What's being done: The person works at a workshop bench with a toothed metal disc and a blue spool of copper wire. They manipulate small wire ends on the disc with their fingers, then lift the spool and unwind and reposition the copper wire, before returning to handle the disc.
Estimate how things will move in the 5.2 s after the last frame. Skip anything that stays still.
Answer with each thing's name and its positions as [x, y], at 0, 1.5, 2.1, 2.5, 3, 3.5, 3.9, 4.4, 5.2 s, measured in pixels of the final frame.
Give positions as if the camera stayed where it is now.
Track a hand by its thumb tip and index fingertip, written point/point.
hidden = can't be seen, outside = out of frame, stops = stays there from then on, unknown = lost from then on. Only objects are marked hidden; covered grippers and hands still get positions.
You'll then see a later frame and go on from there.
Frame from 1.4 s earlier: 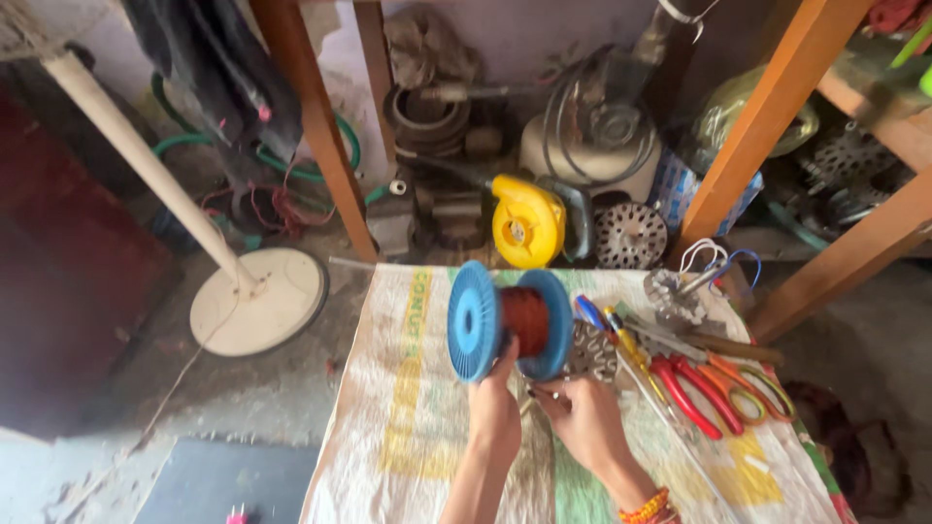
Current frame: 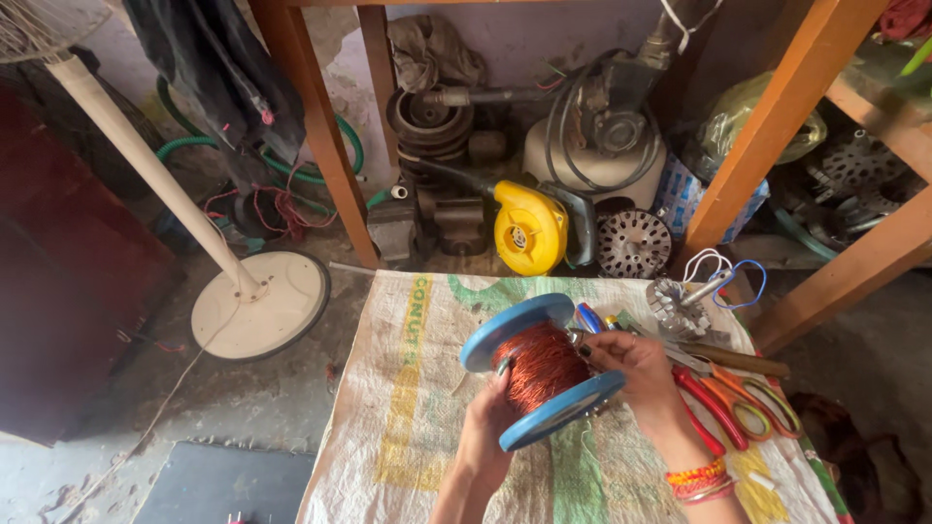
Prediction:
blue spool of copper wire: [540, 370] [539, 359] [545, 380] [523, 391] [464, 375] [468, 378] [487, 403] [489, 415] [513, 440]
left hand: [503, 371]/[532, 361] [541, 388]/[513, 359] [539, 414]/[517, 367] [476, 396]/[511, 372] [447, 393]/[465, 376] [466, 399]/[456, 381] [483, 428]/[470, 391] [479, 443]/[466, 406] [511, 462]/[494, 414]
right hand: [591, 349]/[582, 350] [583, 410]/[578, 396] [610, 375]/[604, 362] [574, 381]/[564, 375] [530, 429]/[525, 418] [526, 448]/[524, 439] [551, 446]/[553, 439] [559, 410]/[560, 400] [865, 503]/[853, 483]

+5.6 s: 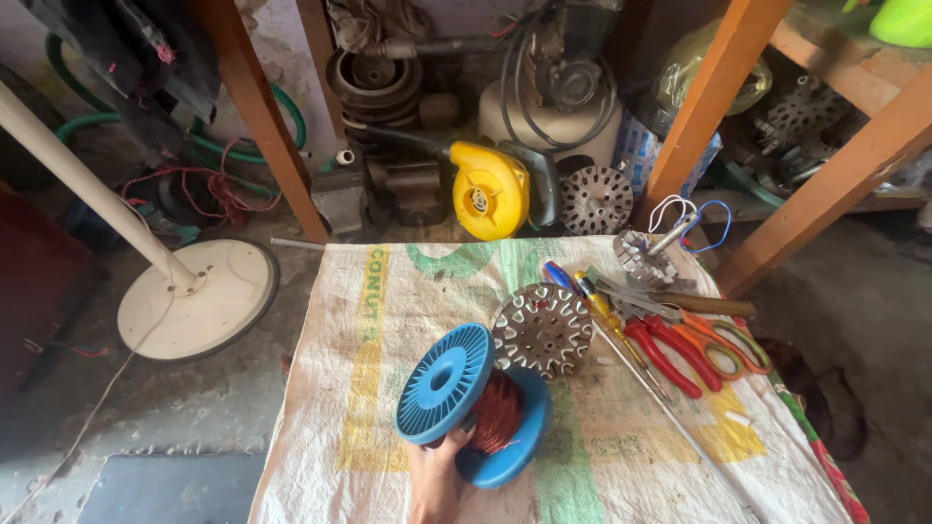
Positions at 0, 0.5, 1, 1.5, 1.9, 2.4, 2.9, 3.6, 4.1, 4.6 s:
blue spool of copper wire: [475, 405] [478, 400] [478, 403] [477, 402] [485, 416] [442, 395] [418, 393] [435, 381] [468, 409] [418, 402]
left hand: [463, 426]/[447, 392] [475, 418]/[453, 384] [480, 417]/[454, 382] [477, 418]/[450, 384] [453, 430]/[466, 400] [401, 418]/[441, 382] [385, 412]/[424, 375] [430, 415]/[421, 382] [440, 438]/[450, 391] [385, 424]/[423, 378]
right hand: [852, 381]/[846, 364] [769, 279]/[753, 243] [549, 419]/[534, 380] [558, 402]/[551, 392] [530, 365]/[522, 360] [509, 393]/[498, 399] [493, 424]/[486, 415] [498, 446]/[488, 438] [526, 384]/[513, 376] [514, 393]/[500, 384]

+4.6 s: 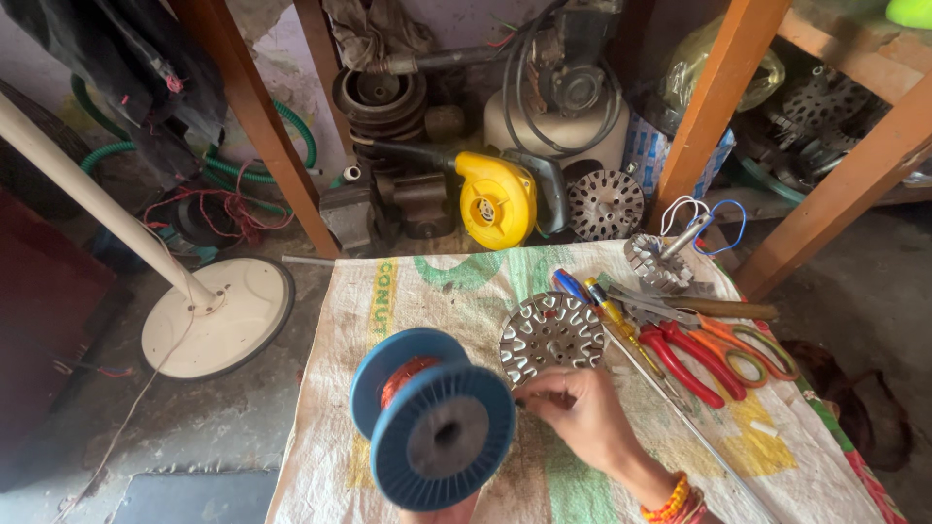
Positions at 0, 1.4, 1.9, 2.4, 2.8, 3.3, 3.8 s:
blue spool of copper wire: [431, 416] [487, 426] [401, 417] [340, 341] [397, 303] [410, 304] [410, 304]
left hand: [399, 439]/[436, 391] [472, 459]/[464, 406] [386, 417]/[407, 375] [335, 365]/[341, 338] [422, 321]/[389, 311] [468, 347]/[434, 344] [554, 330]/[547, 297]
right hand: [529, 404]/[515, 396] [551, 394]/[533, 386] [560, 361]/[541, 350] [573, 348]/[557, 337] [566, 329]/[545, 312] [557, 317]/[555, 288] [551, 316]/[547, 301]

